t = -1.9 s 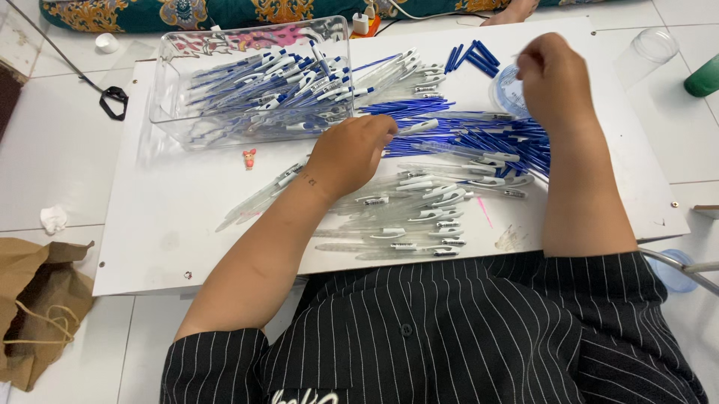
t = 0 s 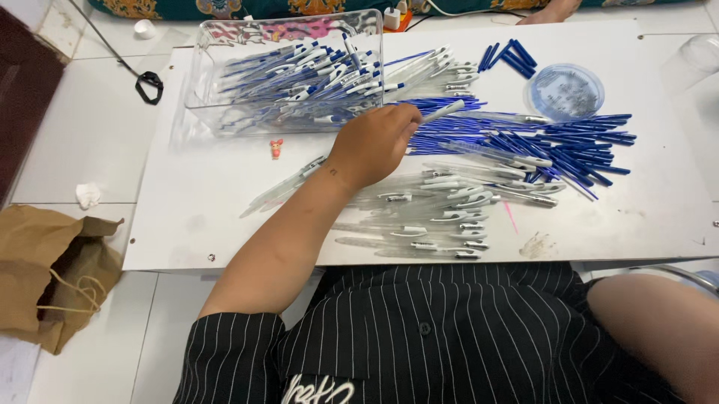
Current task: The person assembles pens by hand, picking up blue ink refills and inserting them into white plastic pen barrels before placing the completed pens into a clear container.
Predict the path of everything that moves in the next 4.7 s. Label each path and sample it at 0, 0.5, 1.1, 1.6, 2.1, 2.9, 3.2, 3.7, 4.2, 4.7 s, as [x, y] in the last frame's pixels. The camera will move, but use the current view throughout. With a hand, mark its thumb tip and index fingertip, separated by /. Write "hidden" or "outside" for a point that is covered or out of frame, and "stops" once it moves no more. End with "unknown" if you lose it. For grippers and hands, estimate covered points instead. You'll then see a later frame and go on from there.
bunch of short blue pen plungers: [509, 57] [509, 57] [509, 57] [509, 57] [509, 57] [490, 61] [492, 80] [493, 96] [499, 98] [485, 98]

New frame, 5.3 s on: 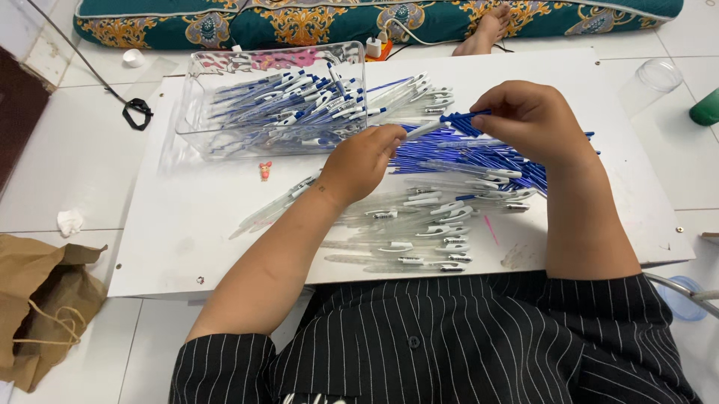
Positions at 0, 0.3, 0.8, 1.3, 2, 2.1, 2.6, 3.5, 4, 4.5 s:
clear pen barrel with white clip: [407, 136] [405, 133] [407, 132] [401, 122] [408, 133] [408, 134] [397, 120] [404, 127] [407, 132] [414, 154]
blue ink refill: hidden hidden hidden hidden hidden hidden [458, 128] [469, 113] [485, 136] [459, 152]
left hand: [393, 139]/[407, 135] [390, 138]/[407, 134] [393, 142]/[413, 134] [395, 137]/[407, 130] [393, 143]/[405, 131] [393, 143]/[405, 131] [382, 135]/[394, 122] [386, 136]/[402, 130] [386, 143]/[404, 138] [396, 158]/[410, 155]
right hand: [478, 122]/[475, 108] [480, 120]/[476, 107] [480, 118]/[477, 109] [485, 105]/[494, 106] [443, 155]/[436, 146] [441, 156]/[435, 150] [468, 132]/[459, 125] [479, 119]/[480, 128] [493, 138]/[492, 145] [470, 141]/[465, 150]

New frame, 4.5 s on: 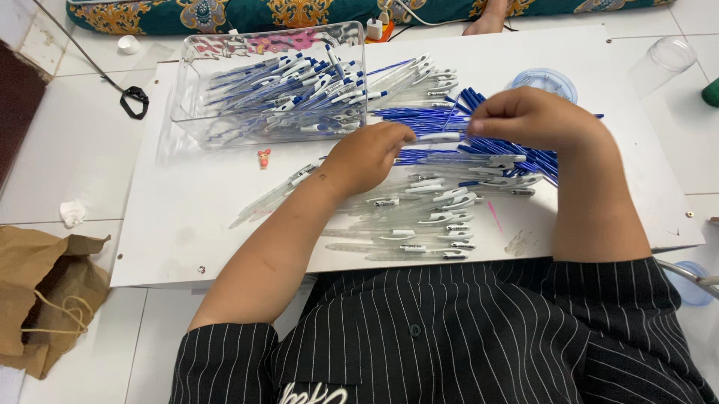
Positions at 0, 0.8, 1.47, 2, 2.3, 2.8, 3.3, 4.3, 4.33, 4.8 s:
clear pen barrel with white clip: [416, 139] [411, 117] [415, 117] [414, 120] [411, 121] [416, 117] [416, 107] [343, 53] [329, 56] hidden
short blue pen plunger: hidden [493, 98] [473, 84] [465, 94] [462, 98] [464, 93] [466, 90] [395, 45] [382, 52] hidden
blue ink refill: [463, 137] [413, 115] [415, 117] [414, 120] [411, 121] [414, 118] [413, 108] [340, 54] [325, 57] hidden
left hand: [397, 144]/[412, 141] [396, 128]/[413, 119] [396, 128]/[412, 119] [397, 130]/[412, 124] [394, 130]/[410, 123] [403, 132]/[409, 117] [392, 121]/[402, 113] [305, 63]/[320, 53] [290, 58]/[305, 48] [349, 88]/[360, 71]
right hand: [474, 125]/[469, 135] [487, 73]/[479, 69] [496, 64]/[495, 65] [475, 83]/[478, 89] [470, 88]/[475, 95] [470, 84]/[472, 92] [478, 85]/[471, 87] [533, 47]/[513, 53] [539, 46]/[519, 51] [531, 55]/[526, 56]

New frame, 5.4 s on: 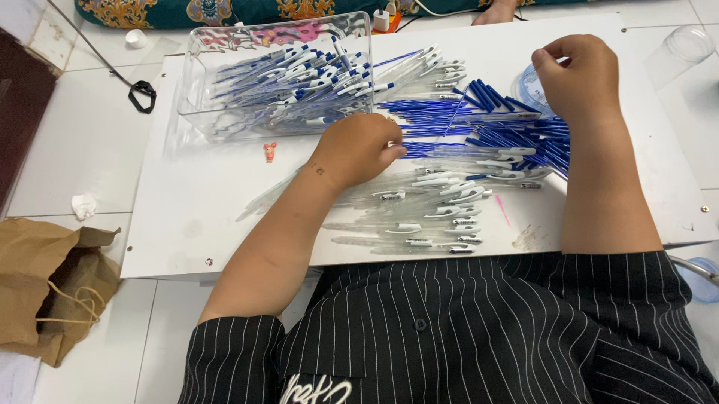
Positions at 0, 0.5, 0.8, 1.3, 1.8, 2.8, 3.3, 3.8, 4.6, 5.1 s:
clear pen barrel with white clip: hidden hidden [417, 153] [426, 148] [433, 120] [431, 112] [420, 88] [418, 94] [421, 100] [425, 105]
small metal spring: hidden hidden hidden hidden [501, 76] [469, 81] [457, 89] [427, 118] [433, 127] [470, 70]
left hand: [404, 148]/[396, 152] [405, 157]/[412, 164] [398, 156]/[404, 149] [403, 153]/[397, 155] [407, 136]/[408, 135] [404, 133]/[405, 134] [405, 106]/[410, 117] [416, 124]/[419, 117] [420, 137]/[423, 124] [417, 133]/[418, 132]
right hand: [537, 52]/[536, 60] [520, 66]/[522, 70] [545, 60]/[547, 69] [537, 91]/[541, 94] [510, 63]/[513, 67] [470, 92]/[473, 80] [465, 93]/[461, 85] [432, 118]/[424, 100] [434, 118]/[419, 107] [480, 82]/[473, 71]

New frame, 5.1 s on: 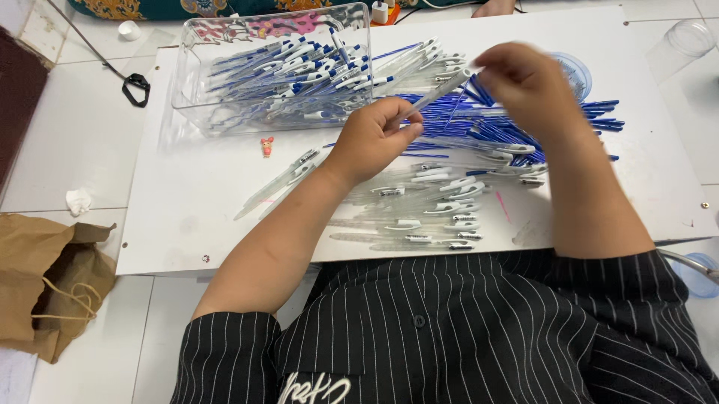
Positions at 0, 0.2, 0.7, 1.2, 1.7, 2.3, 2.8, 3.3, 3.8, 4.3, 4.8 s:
small metal spring: [473, 64] [530, 65] hidden hidden hidden hidden hidden hidden hidden hidden hidden
blue ink refill: hidden hidden hidden hidden hidden hidden [463, 93] [529, 42] [467, 83] [424, 111] [423, 114]
left hand: [419, 128]/[420, 127] [409, 124]/[410, 129] [415, 125]/[413, 132] [417, 125]/[417, 134] [413, 123]/[408, 137] [418, 118]/[408, 137] [409, 113]/[407, 124] [413, 117]/[415, 128] [415, 121]/[417, 133] [415, 122]/[415, 126] [413, 124]/[413, 121]
right hand: [483, 76]/[476, 64] [540, 71]/[531, 66] [473, 106]/[491, 102] [456, 110]/[454, 107] [488, 81]/[484, 87] [467, 95]/[468, 98] [462, 100]/[458, 94] [546, 23]/[552, 24] [477, 81]/[475, 70] [491, 89]/[488, 89] [476, 91]/[477, 95]

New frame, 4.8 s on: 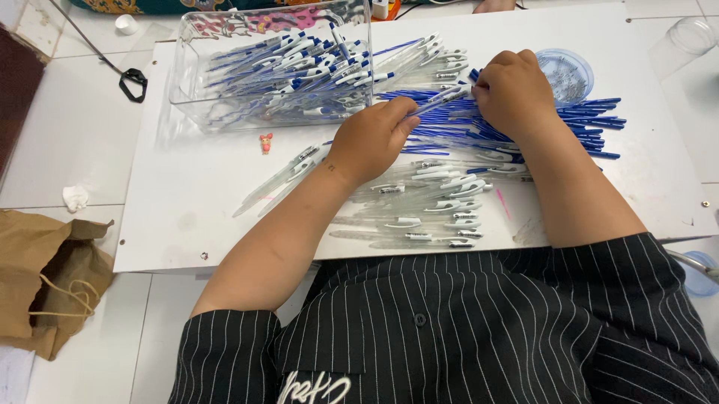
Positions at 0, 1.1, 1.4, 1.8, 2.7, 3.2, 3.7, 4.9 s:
clear pen barrel with white clip: [425, 108] [425, 102] [419, 100] [419, 101] [418, 102] [423, 102] [323, 37] hidden
blue ink refill: [424, 109] [423, 103] [418, 101] [417, 102] [415, 103] [420, 103] [322, 38] hidden
short blue pen plunger: hidden [483, 61] [478, 63] [471, 72] [467, 81] [468, 88] [356, 6] hidden
left hand: [414, 119]/[413, 116] [413, 118]/[415, 118] [410, 113]/[414, 110] [410, 115]/[413, 112] [410, 115]/[417, 101] [410, 117]/[419, 103] [318, 51]/[317, 41] [385, 108]/[376, 111]
right hand: [477, 86]/[478, 90] [480, 61]/[478, 52] [493, 52]/[486, 54] [480, 65]/[475, 63] [472, 76]/[471, 78] [473, 64]/[475, 106] [535, 29]/[520, 50] [552, 53]/[549, 58]

